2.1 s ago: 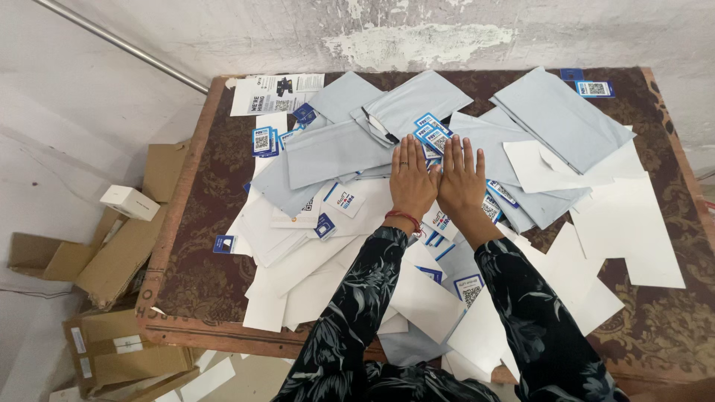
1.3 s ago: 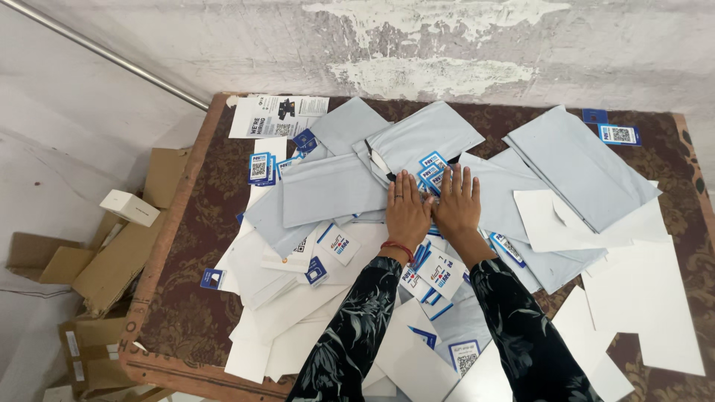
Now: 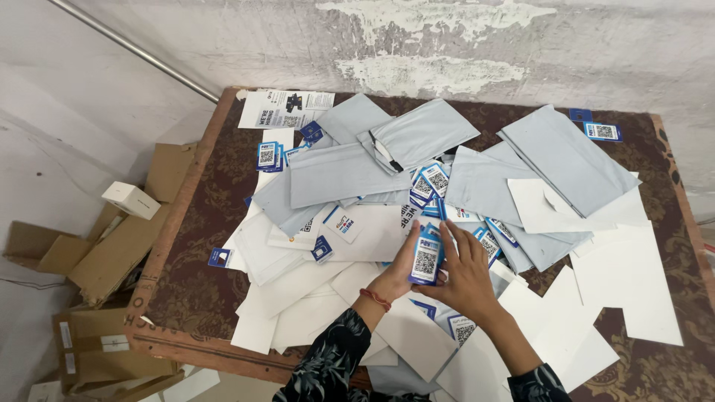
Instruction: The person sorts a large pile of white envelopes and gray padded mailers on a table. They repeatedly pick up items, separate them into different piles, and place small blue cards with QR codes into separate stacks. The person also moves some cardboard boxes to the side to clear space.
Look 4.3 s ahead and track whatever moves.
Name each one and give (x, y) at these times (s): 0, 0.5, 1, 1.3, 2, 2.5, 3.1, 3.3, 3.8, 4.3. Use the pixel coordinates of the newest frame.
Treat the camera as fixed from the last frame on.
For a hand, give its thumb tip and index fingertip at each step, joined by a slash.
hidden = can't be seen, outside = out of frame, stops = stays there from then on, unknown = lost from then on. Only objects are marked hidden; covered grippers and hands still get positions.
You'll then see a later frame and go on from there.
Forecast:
stack of blue QR cards: (426, 256) (424, 275) (425, 272) (427, 269) (421, 245) (416, 253) (415, 253) (416, 253) (402, 242) (397, 242)
few blue QR cards: (487, 246) (486, 244) (489, 233) (479, 235) (420, 238) (416, 251) hidden hidden hidden hidden
left hand: (415, 222)/(447, 242) (416, 239)/(444, 266) (414, 237)/(442, 257) (413, 237)/(440, 255) (391, 230)/(424, 225) (396, 222)/(432, 238) (404, 213)/(431, 232) (405, 212)/(428, 227) (376, 207)/(410, 225) (369, 207)/(409, 228)
right hand: (417, 289)/(442, 226) (467, 246)/(485, 239) (468, 243)/(501, 237) (459, 247)/(491, 238) (426, 241)/(435, 223) (414, 288)/(415, 225) (407, 287)/(411, 227) (412, 283)/(412, 229) (413, 230)/(424, 193) (427, 197)/(436, 174)

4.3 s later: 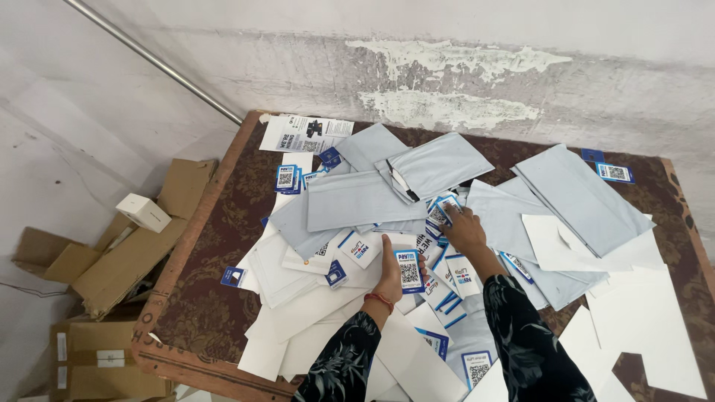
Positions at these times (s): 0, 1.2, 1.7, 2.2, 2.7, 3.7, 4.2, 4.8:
stack of blue QR cards: (409, 271) (408, 272) (411, 275) (410, 271) (411, 270) (413, 279) (421, 279) (469, 294)
few blue QR cards: (445, 211) (460, 218) (426, 246) (412, 257) (411, 267) hidden hidden hidden
left hand: (382, 234)/(420, 258) (381, 236)/(420, 259) (390, 228)/(434, 256) (385, 231)/(423, 250) (386, 233)/(427, 248) (396, 235)/(426, 250) (412, 237)/(434, 260) (457, 249)/(484, 281)
right hand: (439, 227)/(448, 205) (457, 230)/(473, 219) (423, 270)/(430, 235) (404, 275)/(424, 252) (406, 317)/(408, 237) (407, 310)/(409, 254) (411, 306)/(421, 254) (483, 309)/(507, 272)

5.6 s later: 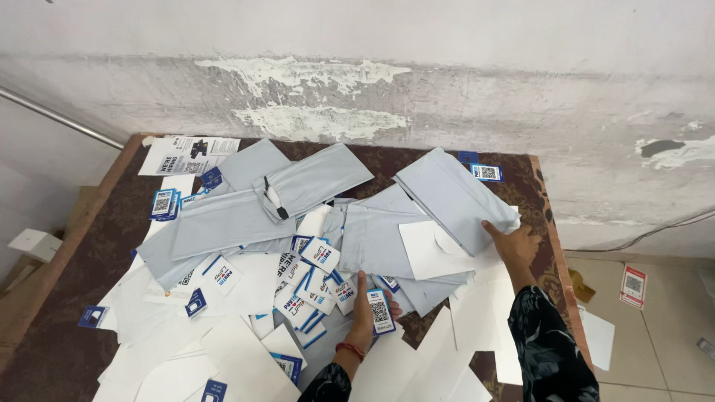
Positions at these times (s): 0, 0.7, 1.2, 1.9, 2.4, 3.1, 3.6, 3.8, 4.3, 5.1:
stack of blue QR cards: (380, 312) (380, 319) (329, 329) (332, 335) (372, 325) (424, 281) (420, 284) (420, 283) (420, 275) (420, 282)
blue QR card: (486, 172) (486, 172) (486, 172) (486, 172) (486, 172) (482, 171) (448, 211) (442, 230) (439, 241) (419, 280)
small dark blue card: (468, 157) (468, 157) (468, 157) (468, 157) (468, 157) (468, 157) (424, 198) (418, 204) stops
gray padded mailer: (456, 199) (401, 213) (299, 227) (278, 228) stops
white envelope with torn flap: (438, 250) (367, 250) (337, 257) (324, 250) stops
gray padded mailer: (375, 240) (375, 240) (372, 251) (360, 254) (370, 252) (358, 262) stops
stack of white envelopes: (492, 268) (492, 268) (492, 268) (445, 232) (424, 234) (413, 239) stops
left hand: (358, 272)/(387, 295) (354, 284)/(386, 300) (285, 301)/(332, 302) (291, 305)/(336, 309) (339, 292)/(375, 300) (402, 251)/(429, 263) (395, 256)/(424, 264) (396, 254)/(425, 263) (392, 251)/(421, 256) (392, 247)/(427, 264)
right hand: (481, 226)/(525, 232) (397, 255)/(425, 219) (277, 274)/(304, 234) (429, 226)/(458, 215) (413, 263)/(422, 247) (449, 198)/(470, 173) (418, 225)/(430, 198) (440, 243)/(444, 203) (448, 244)/(450, 244) (429, 304)/(419, 258)

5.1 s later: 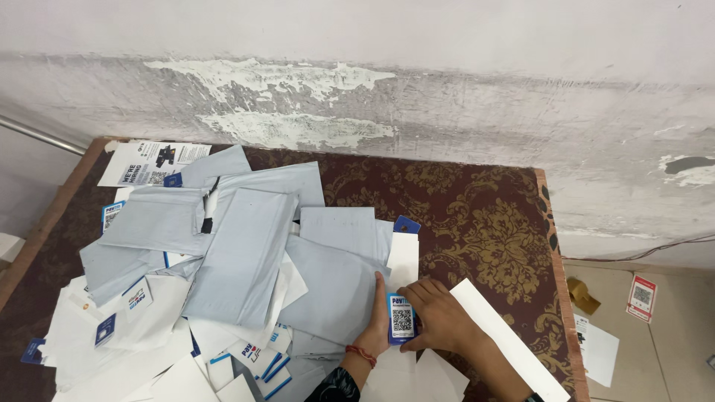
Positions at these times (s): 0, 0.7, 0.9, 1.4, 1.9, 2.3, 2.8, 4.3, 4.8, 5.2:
stack of blue QR cards: (401, 318) (479, 211) (488, 186) (493, 177) (492, 175) (495, 176) (495, 176) (492, 183) stops
small dark blue card: (407, 226) (407, 226) (407, 226) (407, 226) (407, 226) (407, 226) (407, 226) (423, 252) (421, 272) (421, 272)
stack of white envelopes: (403, 262) (403, 262) (403, 262) (403, 262) (403, 262) (403, 262) (403, 262) (403, 262) (405, 293) (403, 316)
left hand: (374, 274)/(414, 294) (439, 277)/(433, 268) (444, 284)/(434, 275) (441, 287)/(433, 277) (439, 285)/(432, 277) (441, 286)/(433, 279) (442, 286)/(434, 279) (419, 323)/(417, 297) (406, 347)/(398, 313) (381, 342)/(379, 319)
right hand: (407, 350)/(401, 293) (478, 238)/(494, 193) (489, 212)/(497, 168) (492, 204)/(498, 158) (477, 192)/(511, 174) (482, 192)/(520, 173) (475, 189)/(525, 173) (423, 254)/(435, 243) (401, 322)/(422, 311) (401, 356)/(413, 348)

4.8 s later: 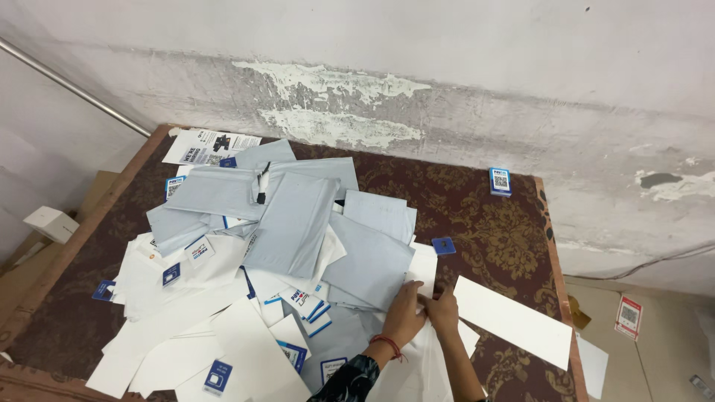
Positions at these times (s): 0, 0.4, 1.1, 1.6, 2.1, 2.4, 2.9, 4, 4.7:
stack of white envelopes: (421, 275) (425, 285) (390, 292) (350, 285) (357, 300) (349, 305) (362, 309) (382, 284) (357, 270)
long white envelope: (513, 323) (513, 323) (513, 323) (513, 323) (513, 323) (513, 323) (513, 323) (515, 317) (516, 339)
long white envelope: hidden hidden (414, 301) (425, 299) (370, 283) (336, 314) (340, 314) hidden hidden
left hand: (427, 311)/(420, 282) (411, 295)/(406, 283) (386, 339)/(370, 273) (314, 271)/(361, 270) (316, 277)/(366, 284) (315, 285)/(361, 283) (318, 285)/(358, 284) (349, 296)/(354, 282) (336, 280)/(341, 273)
right hand: (420, 295)/(437, 289) (429, 306)/(437, 302) (358, 343)/(365, 335) (414, 336)/(456, 322) (403, 312)/(410, 304) (367, 316)/(375, 304) (355, 321)/(378, 311) (455, 301)/(475, 278) (468, 315)/(515, 287)

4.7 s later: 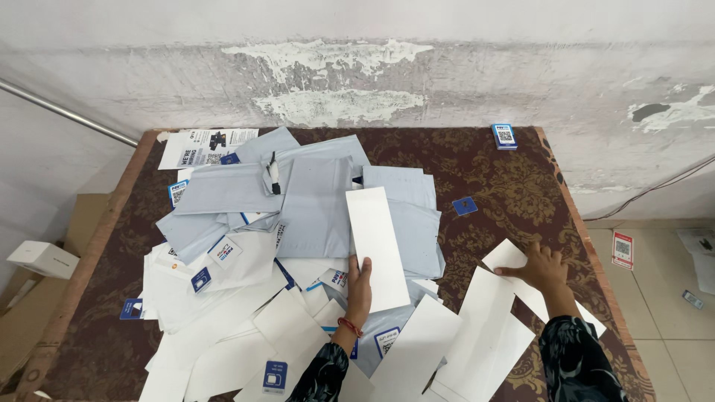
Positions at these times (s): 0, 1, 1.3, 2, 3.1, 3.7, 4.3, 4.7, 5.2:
stack of white envelopes: (378, 248) (366, 249) (381, 252) (396, 241) (382, 288) (400, 248) (395, 137) (374, 139) (365, 139)
long white envelope: (543, 290) (417, 255) (417, 244) (389, 244) hidden hidden hidden hidden hidden
left hand: (367, 258)/(368, 252) (358, 261)/(367, 257) (363, 262)/(371, 253) (378, 256)/(387, 247) (328, 267)/(325, 253) (324, 224)/(331, 215) (342, 134)/(334, 140) (324, 136)/(319, 147) (326, 151)/(318, 144)
right hand: (495, 274)/(536, 241) (423, 290)/(433, 281) (417, 293)/(425, 289) (420, 287)/(442, 264) (426, 297)/(431, 271) (442, 256)/(456, 245) (428, 139)/(438, 128) (408, 141)/(417, 136) (385, 156)/(414, 130)

